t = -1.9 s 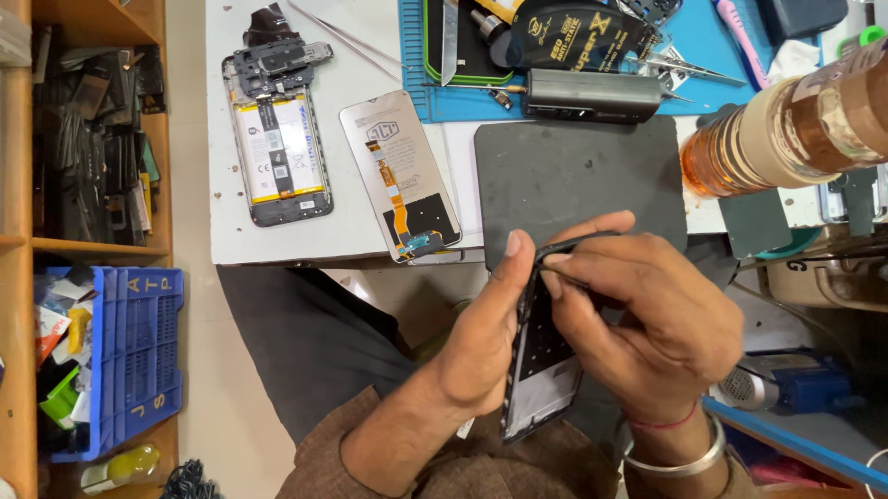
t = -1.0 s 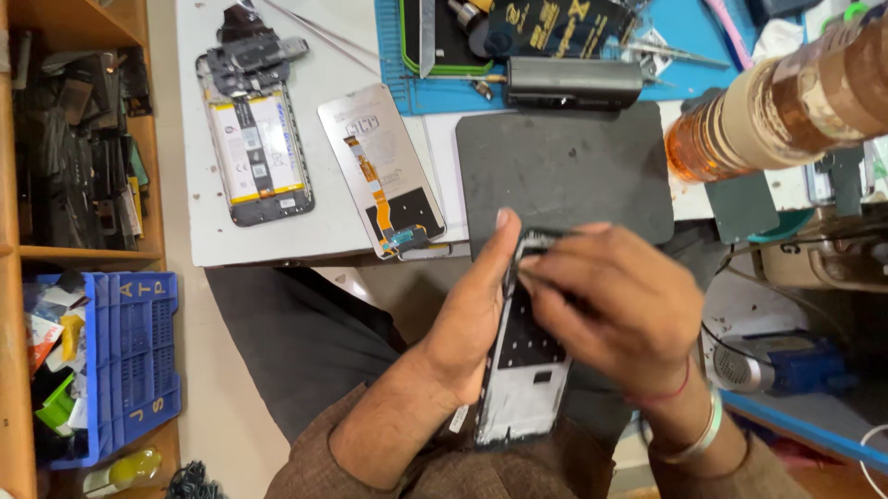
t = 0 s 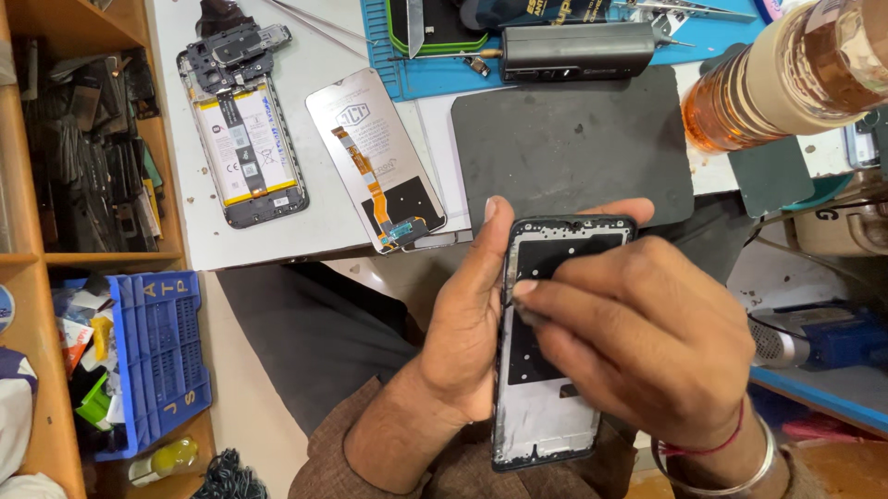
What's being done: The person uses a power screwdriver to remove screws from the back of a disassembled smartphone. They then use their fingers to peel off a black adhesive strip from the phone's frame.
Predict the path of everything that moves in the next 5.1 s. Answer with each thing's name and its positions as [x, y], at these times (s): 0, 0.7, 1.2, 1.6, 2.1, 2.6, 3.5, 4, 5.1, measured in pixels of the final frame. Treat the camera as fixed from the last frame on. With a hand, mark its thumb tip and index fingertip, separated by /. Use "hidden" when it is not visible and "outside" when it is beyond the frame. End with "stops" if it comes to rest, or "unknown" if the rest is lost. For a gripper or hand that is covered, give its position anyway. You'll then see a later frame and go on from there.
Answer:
smartphone frame with black dotted panel: [555, 347] [553, 338] [553, 339] [552, 337] [549, 337] [548, 334] [547, 331] [547, 281] [549, 258]
small flat metal blade: [526, 310] [523, 260] [532, 224] [536, 223] [527, 240] [532, 233] [538, 263] [610, 223] [604, 170]
left hand: [486, 198]/[619, 234] [489, 198]/[609, 217] [493, 203]/[573, 244] [496, 205]/[585, 233] [494, 215]/[580, 249] [491, 225]/[591, 241] [518, 205]/[620, 230] [494, 168]/[594, 180] [493, 152]/[585, 161]
right hand: [540, 310]/[539, 282] [529, 259]/[538, 244] [537, 229]/[551, 215] [541, 228]/[559, 214] [530, 234]/[545, 220] [536, 240]/[548, 223] [543, 255]/[556, 244] [631, 218]/[638, 214] [625, 163]/[641, 158]

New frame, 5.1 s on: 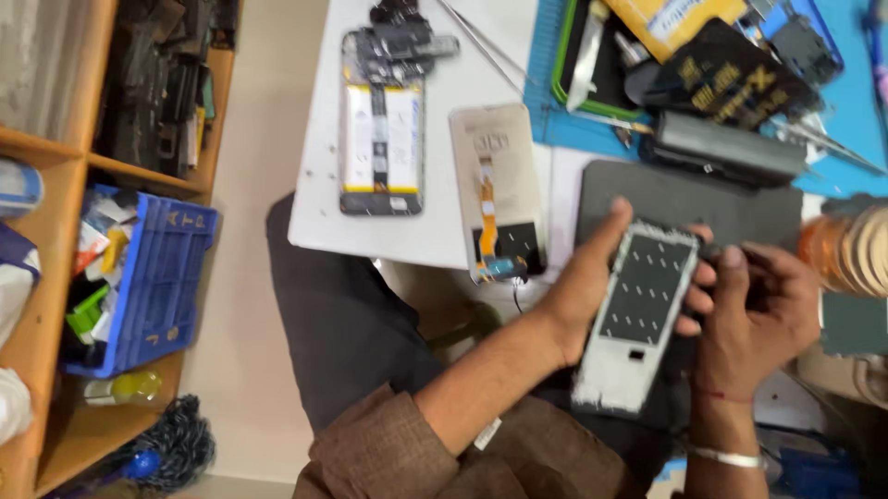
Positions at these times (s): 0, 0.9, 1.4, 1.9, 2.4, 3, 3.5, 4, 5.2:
smartphone frame with black dotted panel: [637, 316] [645, 312] [657, 311] [658, 323] [674, 444] [646, 473] [639, 470] [639, 462] [633, 442]
small flat metal blade: [712, 252] [722, 242] hidden hidden hidden [651, 380] [643, 377] [643, 373] [647, 334]
left hand: [615, 204]/[701, 239] [621, 200]/[701, 238] [638, 200]/[705, 236] [644, 197]/[731, 232] [614, 272]/[762, 327] [614, 294]/[746, 317] [615, 295]/[739, 312] [616, 293]/[737, 313] [606, 287]/[715, 293]
right hand: [737, 253]/[753, 253] [734, 250]/[741, 255] [747, 255]/[747, 256] [840, 324]/outside [807, 449]/[832, 417] [664, 405]/[691, 367] [652, 394]/[681, 365] [652, 388]/[680, 363] [657, 345]/[687, 320]

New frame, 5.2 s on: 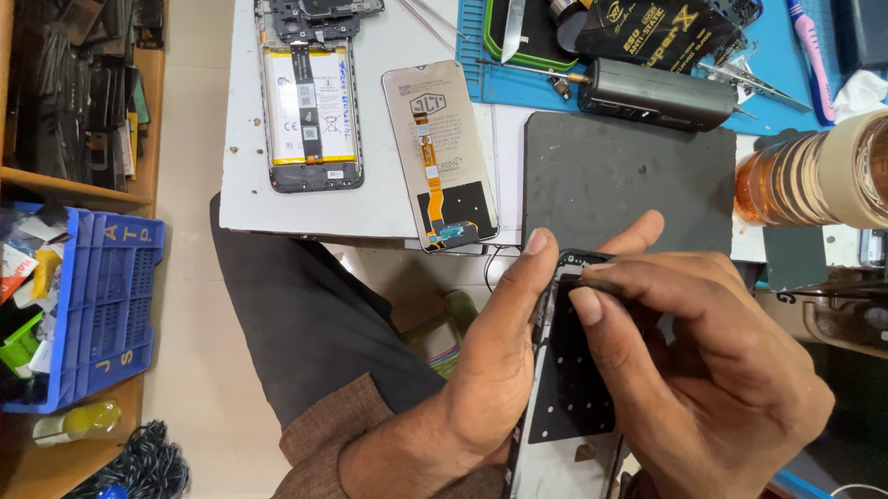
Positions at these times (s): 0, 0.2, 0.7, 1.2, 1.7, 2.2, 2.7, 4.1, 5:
smartphone frame with black dotted panel: [577, 399] [576, 398] [571, 394] [569, 388] [568, 383] [568, 382] [574, 383] stops
small flat metal blade: [577, 281] [574, 280] [570, 288] [571, 287] [573, 277] [565, 287] [575, 285] [587, 287] [579, 303]
left hand: [535, 239]/[647, 238] [532, 234]/[648, 233] [537, 235]/[648, 237] [537, 228]/[649, 233] [540, 233]/[645, 238] [542, 228]/[649, 234] [548, 229]/[655, 237] [553, 227]/[656, 250] [555, 224]/[660, 250]
right hand: [589, 291]/[615, 261] [587, 290]/[610, 261] [575, 294]/[598, 272] [579, 293]/[601, 272] [583, 282]/[604, 264] [572, 286]/[593, 270] [583, 283]/[605, 266] [596, 292]/[615, 276] [583, 308]/[607, 290]

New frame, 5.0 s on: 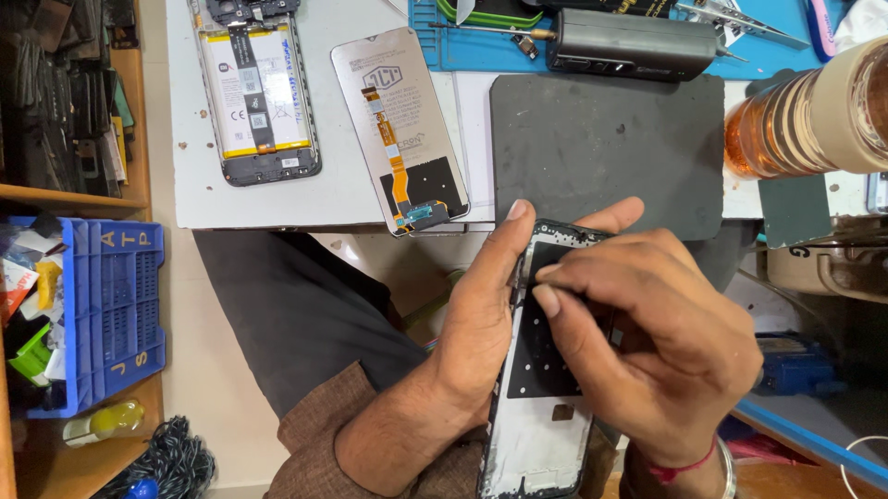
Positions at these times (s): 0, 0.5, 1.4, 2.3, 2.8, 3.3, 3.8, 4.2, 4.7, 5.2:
smartphone frame with black dotted panel: [552, 366] [552, 359] [540, 338] [543, 326] [538, 323] [521, 309] [515, 304] [514, 298] [501, 279] [527, 283]
small flat metal blade: [538, 284] [523, 322] hidden [502, 320] hidden hidden hidden hidden hidden [567, 426]
left hand: [512, 199]/[635, 216] [509, 196]/[629, 221] [497, 182]/[612, 207] [500, 184]/[606, 212] [489, 172]/[604, 192] [474, 168]/[587, 180] [472, 163]/[579, 183] [462, 155]/[573, 170] [437, 137]/[550, 150] [446, 146]/[561, 141]
right hand: [544, 289]/[567, 267] [536, 321]/[546, 301] [521, 342]/[521, 323] [519, 341]/[520, 331] [508, 362]/[508, 346] [483, 379]/[481, 366] [481, 383]/[482, 371] [447, 423]/[444, 404] [472, 402]/[485, 409] [555, 443]/[574, 422]

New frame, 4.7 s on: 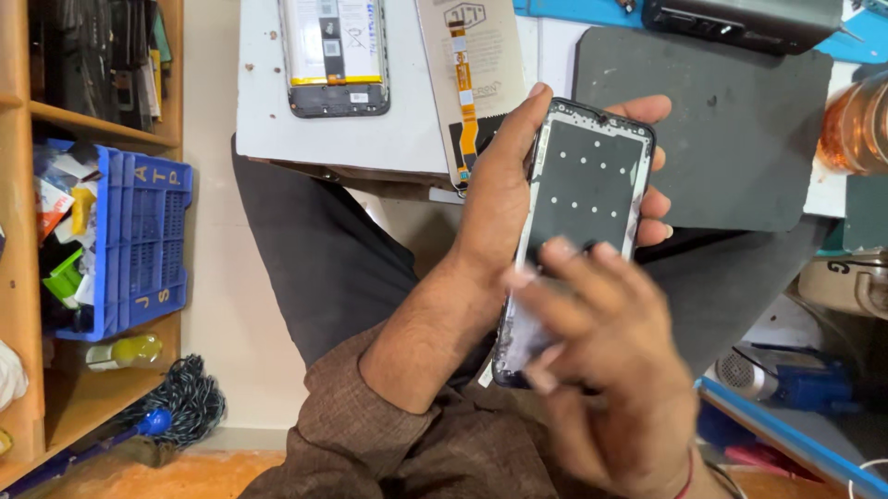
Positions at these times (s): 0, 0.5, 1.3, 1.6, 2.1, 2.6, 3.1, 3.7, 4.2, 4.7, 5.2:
smartphone frame with black dotted panel: [577, 244] [609, 250] [639, 180] [621, 196] [614, 190] [621, 177] [627, 172] [619, 165] [628, 165] [650, 174] [619, 160]
small flat metal blade: hidden [658, 391] [573, 335] [572, 299] [557, 315] [559, 319] [560, 317] [551, 279] [572, 234] [605, 209] [548, 273]
left hand: [535, 84]/[657, 111] [544, 95]/[676, 100] [550, 153]/[689, 116] [553, 158]/[675, 150] [544, 155]/[689, 154] [546, 142]/[692, 116] [545, 148]/[684, 114] [536, 143]/[660, 97] [544, 161]/[645, 117] [561, 175]/[643, 171] [529, 139]/[652, 126]
right hand: [541, 361]/[557, 368] [645, 406]/[664, 389] [597, 348]/[606, 316] [593, 313]/[604, 291] [576, 329]/[588, 302] [572, 352]/[590, 307] [576, 340]/[587, 305] [570, 292]/[592, 269] [591, 237]/[620, 211] [618, 209]/[644, 191] [570, 287]/[589, 258]

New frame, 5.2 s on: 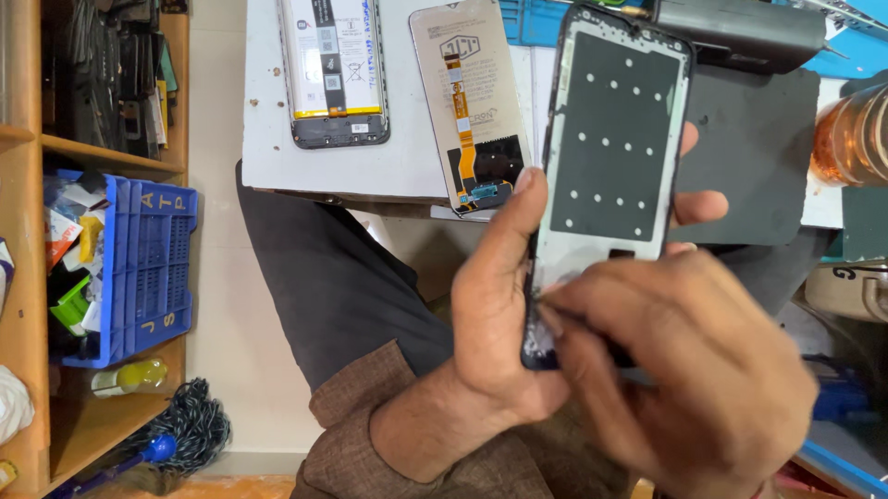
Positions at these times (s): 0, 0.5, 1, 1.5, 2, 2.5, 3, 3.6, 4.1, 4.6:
smartphone frame with black dotted panel: [608, 193] [589, 210] [623, 192] [538, 154] [650, 202] [653, 193] [649, 186] [642, 183] [636, 175] [628, 177]
small flat metal blade: [544, 302] [532, 337] [553, 335] [576, 334] [603, 332] [594, 310] [582, 316] [575, 305] [567, 286] [564, 272]
left hand: [521, 175]/[638, 159] [510, 201]/[615, 167] [559, 163]/[673, 131] [444, 120]/[560, 42] [577, 163]/[695, 150] [573, 172]/[701, 177] [571, 163]/[693, 153] [569, 137]/[706, 123] [560, 143]/[675, 139] [556, 151]/[670, 153]
right hand: [566, 315]/[582, 289] [556, 355]/[566, 332] [553, 237]/[559, 220] outside/[618, 498] [625, 356]/[634, 309] [630, 327]/[639, 290] [606, 341]/[618, 308] [596, 321]/[616, 294] [583, 301]/[601, 278] [584, 290]/[598, 271]

